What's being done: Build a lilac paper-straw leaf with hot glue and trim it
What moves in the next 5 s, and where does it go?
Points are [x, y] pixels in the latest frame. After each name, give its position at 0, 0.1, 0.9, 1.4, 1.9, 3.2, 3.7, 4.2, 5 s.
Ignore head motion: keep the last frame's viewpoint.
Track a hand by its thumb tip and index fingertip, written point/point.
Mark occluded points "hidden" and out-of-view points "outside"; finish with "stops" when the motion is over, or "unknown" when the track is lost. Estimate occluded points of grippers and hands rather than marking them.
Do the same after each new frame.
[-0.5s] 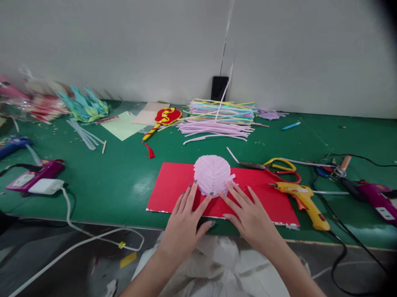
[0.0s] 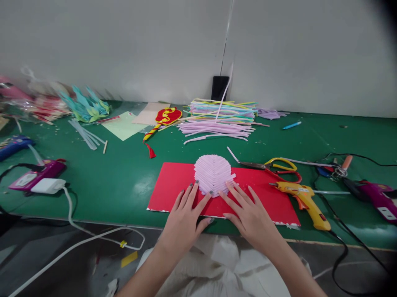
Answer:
yellow hot glue gun: [303, 197] [303, 197] [303, 197] [303, 197] [301, 192] [263, 180] [256, 179] stops
left hand: [210, 217]/[210, 194] [210, 217]/[210, 194] [209, 216]/[210, 194] [203, 211]/[207, 188] [204, 189]/[213, 178] [208, 176]/[211, 175] [211, 182]/[216, 182] stops
right hand: [225, 213]/[220, 192] [226, 213]/[219, 192] [225, 213]/[219, 192] [242, 206]/[237, 185] [304, 197]/[314, 204] [257, 190]/[271, 181] [254, 190]/[263, 184] [256, 190]/[263, 186] [258, 189]/[264, 187]

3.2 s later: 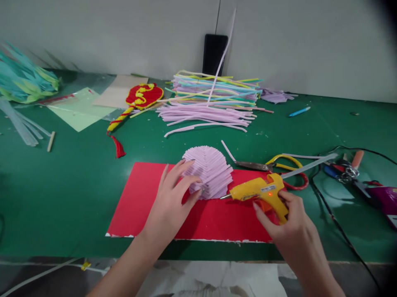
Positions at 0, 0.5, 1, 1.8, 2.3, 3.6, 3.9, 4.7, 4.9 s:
yellow hot glue gun: [267, 191] [257, 189] [257, 189] [258, 188] [266, 187] [273, 186] [291, 185] [306, 192] [306, 192]
left hand: [195, 188]/[198, 185] [199, 194]/[206, 192] [199, 193]/[206, 192] [199, 193]/[206, 191] [199, 192]/[206, 191] [199, 192]/[206, 192] [198, 191]/[205, 188] [202, 199]/[204, 201] [205, 205]/[208, 207]
right hand: [258, 205]/[276, 192] [253, 203]/[265, 194] [256, 203]/[264, 196] [258, 202]/[265, 197] [263, 200]/[274, 194] [269, 201]/[279, 196] [272, 199]/[300, 191] [292, 202]/[291, 195] [250, 196]/[249, 188]

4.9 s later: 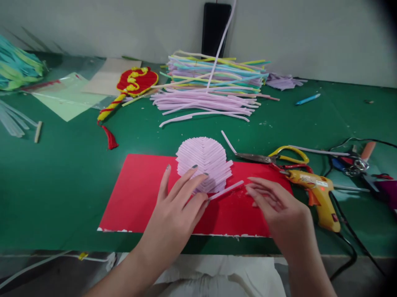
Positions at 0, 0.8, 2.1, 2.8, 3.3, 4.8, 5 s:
short lilac straw piece: [226, 190] [219, 188] [221, 185] [221, 183] stops
left hand: [202, 200]/[205, 202] [192, 199]/[203, 194] [210, 226]/[212, 193] [211, 225]/[211, 191] stops
right hand: [251, 190]/[250, 182] [234, 178]/[235, 177] [235, 174]/[234, 172] [234, 171]/[232, 170] [234, 197]/[227, 177] [223, 219]/[218, 188] [222, 219]/[218, 186]

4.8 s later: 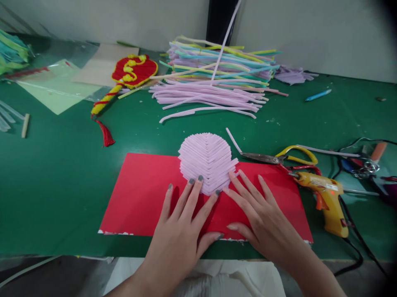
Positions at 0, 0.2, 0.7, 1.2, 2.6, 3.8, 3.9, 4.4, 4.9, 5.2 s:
right hand: [227, 222]/[223, 190] [227, 223]/[222, 188] [227, 222]/[223, 188] [227, 219]/[223, 188] [228, 219]/[224, 187] [229, 217]/[226, 187] stops

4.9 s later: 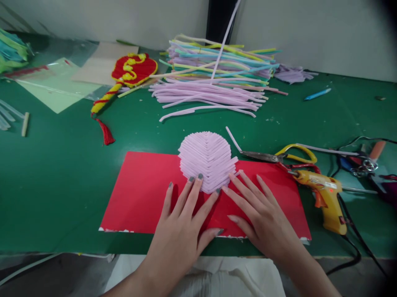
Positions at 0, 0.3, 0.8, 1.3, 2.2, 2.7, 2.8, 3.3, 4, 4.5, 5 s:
lilac paper-straw leaf: [207, 162] [207, 162] [207, 162] [207, 162] [207, 162] [207, 162] [207, 162] [207, 162] [207, 162] [208, 162] [218, 161]
short lilac straw piece: [226, 181] [226, 181] [226, 181] [226, 181] [226, 181] [226, 181] [226, 181] [226, 181] [226, 181] [230, 179] [242, 180]

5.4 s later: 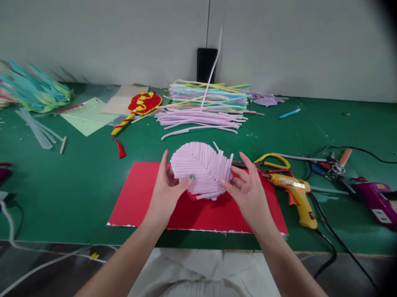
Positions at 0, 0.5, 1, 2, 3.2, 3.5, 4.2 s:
lilac paper-straw leaf: [200, 170] [201, 199] [193, 205] [199, 199] stops
left hand: [190, 173]/[167, 152] [156, 201]/[173, 205] [189, 164]/[192, 160] [204, 168]/[201, 170] [205, 210]/[206, 189] [205, 210]/[206, 189] [202, 206]/[207, 189]
right hand: [225, 181]/[240, 154] [216, 175]/[213, 148] [202, 177]/[195, 143] [212, 177]/[213, 149] [215, 175]/[213, 176] [214, 175]/[211, 176] [307, 186]/[314, 192]

